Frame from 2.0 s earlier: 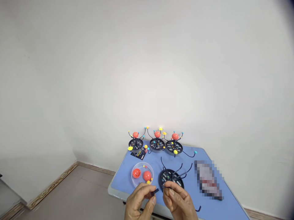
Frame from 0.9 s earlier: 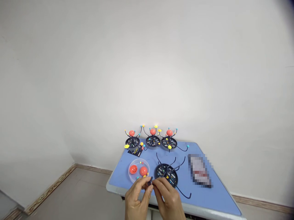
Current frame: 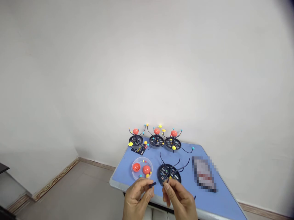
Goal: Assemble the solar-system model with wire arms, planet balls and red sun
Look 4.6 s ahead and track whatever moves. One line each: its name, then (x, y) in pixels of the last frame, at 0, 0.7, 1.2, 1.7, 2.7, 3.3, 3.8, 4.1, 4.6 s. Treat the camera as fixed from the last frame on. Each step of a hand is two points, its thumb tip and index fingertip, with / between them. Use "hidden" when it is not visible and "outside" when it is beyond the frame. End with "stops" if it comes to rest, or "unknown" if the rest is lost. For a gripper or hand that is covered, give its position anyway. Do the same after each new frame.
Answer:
black ring connector: (153, 185) (155, 190) (156, 190) (159, 194) (160, 186) (159, 187) (177, 166) (170, 165) (170, 165)
short black wire arm: (168, 180) (162, 189) (163, 189) (164, 191) (164, 186) (162, 187) (180, 168) (172, 166) (173, 167)
left hand: (152, 189)/(153, 183) (154, 193)/(156, 187) (155, 192)/(156, 187) (160, 197)/(162, 193) (158, 186)/(160, 186) (161, 185)/(164, 190) (160, 162)/(164, 160) (166, 162)/(171, 162) (167, 164)/(173, 166)
right hand: (164, 184)/(162, 193) (165, 190)/(163, 198) (165, 190)/(163, 198) (164, 190)/(161, 197) (162, 188)/(160, 190) (160, 189)/(159, 189) (178, 166)/(179, 170) (171, 163)/(172, 170) (171, 163)/(173, 171)

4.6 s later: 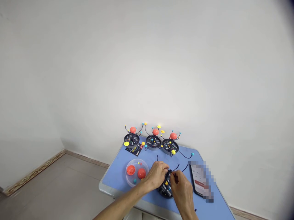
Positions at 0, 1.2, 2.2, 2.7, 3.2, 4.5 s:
large yellow planet ball: (144, 182) (144, 182) (144, 182) (144, 182) (143, 181) outside
left hand: (166, 170)/(172, 173) (166, 174)/(171, 177) (138, 156)/(141, 156) (135, 173)/(138, 175) (142, 180)/(143, 183) outside
right hand: (172, 171)/(172, 179) (169, 177)/(167, 180) unknown

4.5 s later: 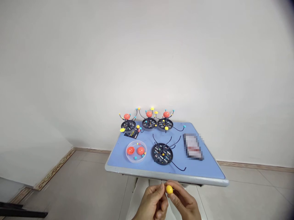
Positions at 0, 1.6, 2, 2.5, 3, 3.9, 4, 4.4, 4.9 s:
large yellow planet ball: (170, 189) (180, 186) (194, 170) (191, 168) (189, 167) (186, 165) (186, 165) (184, 167) (185, 168)
left hand: (165, 182)/(167, 197) (173, 182)/(178, 202) (185, 170)/(185, 165) (184, 170)/(189, 168) (183, 169)/(189, 171) (184, 167)/(189, 176) stops
right hand: (170, 194)/(167, 185) (182, 188)/(176, 182) (195, 172)/(190, 166) unknown

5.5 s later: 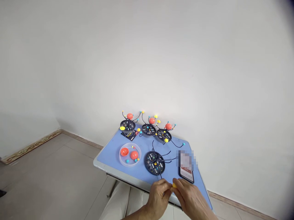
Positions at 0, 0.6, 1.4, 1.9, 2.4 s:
left hand: (174, 186)/(175, 196) (173, 185)/(177, 190) (144, 191)/(149, 188) (120, 165)/(125, 161) (111, 169)/(117, 165)
right hand: (174, 185)/(175, 192) (173, 189)/(169, 175) unknown

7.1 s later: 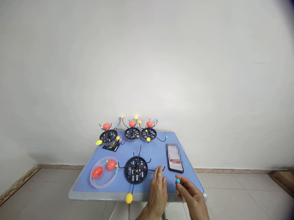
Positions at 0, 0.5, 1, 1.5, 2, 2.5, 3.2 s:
medium blue planet ball: (178, 180) (174, 172) (167, 166) (165, 167) (165, 168) hidden hidden
left hand: (163, 177)/(162, 166) (163, 171)/(166, 165) (164, 169)/(170, 174) (164, 170)/(169, 177) (164, 171)/(170, 178) (165, 170)/(168, 179) (163, 170)/(167, 179)
right hand: (177, 182)/(175, 177) (174, 172)/(171, 169) (167, 166)/(166, 165) (164, 165)/(164, 167) (166, 166)/(160, 169) (169, 168)/(165, 176) (171, 169)/(166, 175)

